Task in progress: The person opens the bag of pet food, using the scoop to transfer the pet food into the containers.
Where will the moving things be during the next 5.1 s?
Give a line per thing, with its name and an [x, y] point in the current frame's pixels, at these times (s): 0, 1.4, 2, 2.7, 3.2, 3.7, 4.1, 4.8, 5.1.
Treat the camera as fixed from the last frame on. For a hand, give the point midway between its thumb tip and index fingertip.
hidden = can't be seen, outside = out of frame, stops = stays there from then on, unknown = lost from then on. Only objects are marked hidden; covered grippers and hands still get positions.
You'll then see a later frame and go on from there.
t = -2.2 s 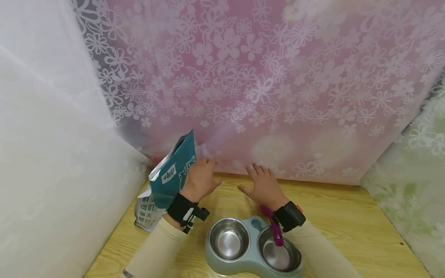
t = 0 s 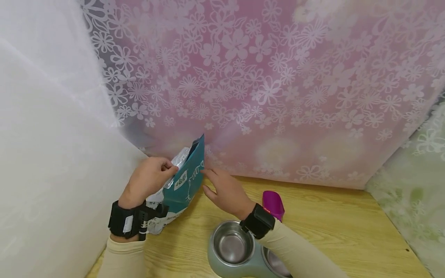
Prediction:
right hand: [205, 180] [195, 174] [198, 175] [200, 176] [200, 177] [207, 180] [207, 180] [188, 183] [187, 189]

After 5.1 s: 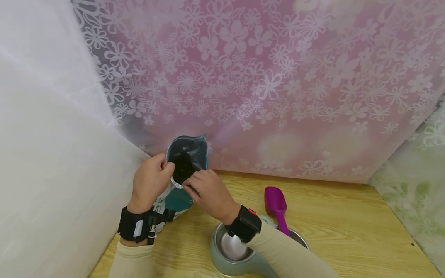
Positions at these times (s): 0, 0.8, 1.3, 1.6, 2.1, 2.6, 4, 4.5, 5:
magenta plastic scoop: [278, 209] [278, 209] [278, 209] [277, 210] [271, 208] [274, 186] [255, 180] [245, 181] [229, 181]
left hand: [170, 167] [179, 177] [181, 180] [180, 182] [178, 184] [178, 183] [180, 183] [182, 183] [186, 184]
right hand: [187, 188] [206, 191] [278, 216] [284, 235] [293, 225] [301, 200] [294, 194] [282, 191] [264, 189]

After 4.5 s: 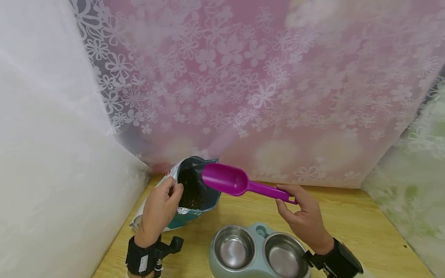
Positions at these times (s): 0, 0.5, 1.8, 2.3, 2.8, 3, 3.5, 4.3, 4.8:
magenta plastic scoop: [243, 185] [228, 185] [214, 191] [211, 192] stops
left hand: [181, 189] [185, 190] [195, 192] [195, 192] [196, 191] [195, 191] stops
right hand: [279, 195] [262, 193] [224, 193] [220, 194] [220, 194] [220, 192] [222, 190] [227, 188] [227, 190]

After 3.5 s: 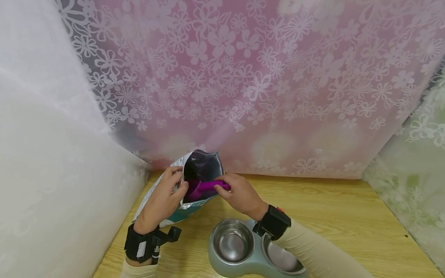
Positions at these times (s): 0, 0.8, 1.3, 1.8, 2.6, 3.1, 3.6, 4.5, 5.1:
magenta plastic scoop: [202, 188] [203, 185] [203, 188] [204, 186] [218, 184] [226, 184] [252, 195] [274, 225] [268, 242]
right hand: [218, 186] [223, 183] [223, 185] [225, 184] [245, 186] [257, 188] [287, 204] [310, 234] [298, 244]

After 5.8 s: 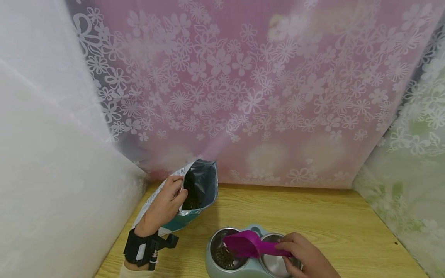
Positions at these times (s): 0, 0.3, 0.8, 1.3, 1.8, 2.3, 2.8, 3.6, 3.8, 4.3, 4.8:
magenta plastic scoop: [257, 246] [258, 240] [259, 239] [269, 224] [256, 201] [223, 191] [212, 189] [201, 196] stops
right hand: [281, 251] [280, 253] [284, 244] [309, 225] [298, 206] [248, 193] [222, 198] [210, 204] [210, 204] [216, 195] [219, 192]

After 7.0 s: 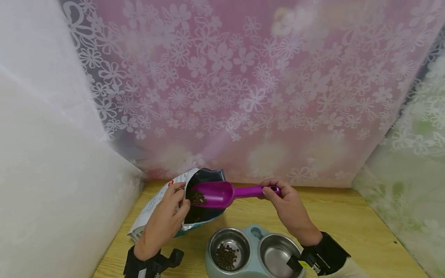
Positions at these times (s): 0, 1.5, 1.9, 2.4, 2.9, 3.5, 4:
magenta plastic scoop: [230, 194] [290, 219] [282, 227] [274, 233] [271, 233] [267, 233] [266, 220]
left hand: [189, 203] [190, 203] [189, 203] [188, 203] [188, 204] [186, 195] [185, 191]
right hand: [265, 187] [330, 211] [316, 216] [303, 221] unknown

